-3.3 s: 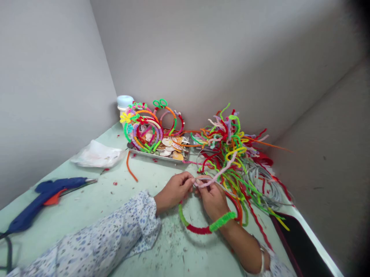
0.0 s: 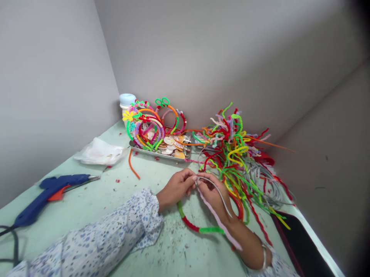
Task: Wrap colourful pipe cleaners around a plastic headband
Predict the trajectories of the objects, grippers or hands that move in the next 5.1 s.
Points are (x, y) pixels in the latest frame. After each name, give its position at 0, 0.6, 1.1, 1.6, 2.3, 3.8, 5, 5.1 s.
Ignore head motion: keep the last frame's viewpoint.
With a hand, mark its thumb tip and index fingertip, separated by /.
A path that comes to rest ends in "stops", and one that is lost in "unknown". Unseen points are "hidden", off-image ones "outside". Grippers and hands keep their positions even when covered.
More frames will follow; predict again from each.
plastic headband partly wrapped in green and red: (181, 210) (179, 210) (177, 209) (171, 204) (168, 202) (175, 206) (170, 207) (170, 207)
pale pink pipe cleaner: (216, 217) (215, 217) (210, 211) (220, 230) (196, 181) stops

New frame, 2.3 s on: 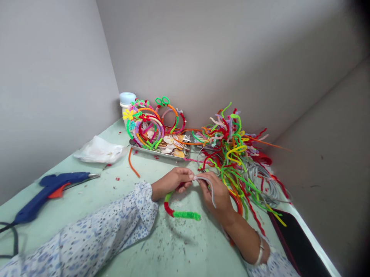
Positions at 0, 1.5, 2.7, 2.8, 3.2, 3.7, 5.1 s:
plastic headband partly wrapped in green and red: (167, 199) (174, 203) (170, 204) (170, 204) (170, 204) (170, 204) (168, 201)
pale pink pipe cleaner: (195, 178) (194, 177) (196, 178) (196, 178) (196, 177) (203, 172) (226, 172)

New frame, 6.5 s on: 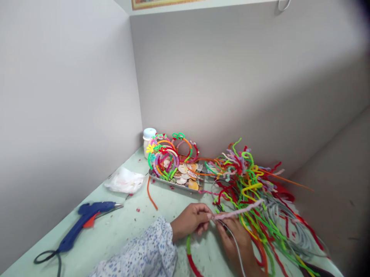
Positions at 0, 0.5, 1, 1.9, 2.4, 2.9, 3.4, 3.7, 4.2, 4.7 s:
pale pink pipe cleaner: (239, 212) (245, 223) (247, 226) (249, 235) (250, 236) (249, 234) (246, 223) (245, 219) (244, 223) (240, 221)

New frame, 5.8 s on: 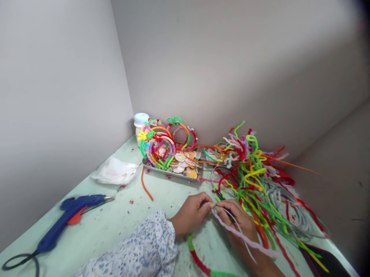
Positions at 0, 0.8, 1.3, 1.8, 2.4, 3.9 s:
plastic headband partly wrapped in green and red: (191, 243) (195, 246) (192, 245) (192, 245) (195, 243) (186, 236)
pale pink pipe cleaner: (242, 236) (235, 244) (234, 244) (229, 250) (235, 254) (212, 207)

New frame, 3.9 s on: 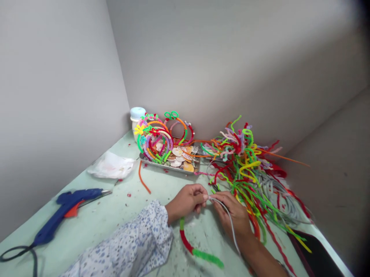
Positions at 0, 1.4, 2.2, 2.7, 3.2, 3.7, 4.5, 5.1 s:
plastic headband partly wrapped in green and red: (182, 225) (176, 218) (182, 215) (182, 211) (187, 225) stops
pale pink pipe cleaner: (207, 198) (207, 204) (208, 197) (209, 192) (214, 194) (226, 192) (225, 190) (228, 186)
left hand: (210, 197)/(208, 199) (209, 203)/(206, 203) (207, 195)/(205, 196) (206, 191)/(203, 191) (210, 198)/(208, 196) (211, 199)/(207, 198) stops
right hand: (214, 202)/(209, 198) (214, 207)/(207, 201) (214, 200)/(211, 194) (220, 201)/(217, 197) (214, 203)/(210, 198) (215, 204)/(211, 199) (214, 204)/(211, 201) (215, 205)/(211, 202)

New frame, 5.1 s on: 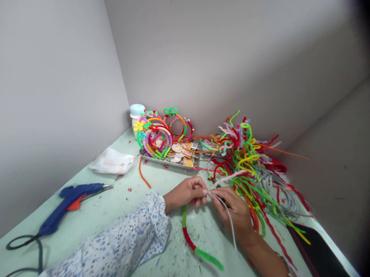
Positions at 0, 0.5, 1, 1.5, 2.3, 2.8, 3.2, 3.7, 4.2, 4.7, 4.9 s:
pale pink pipe cleaner: (227, 178) (228, 173) (227, 174) (227, 174) (228, 175) (221, 172) (224, 173) (230, 194) (217, 168) (221, 193) (221, 195)

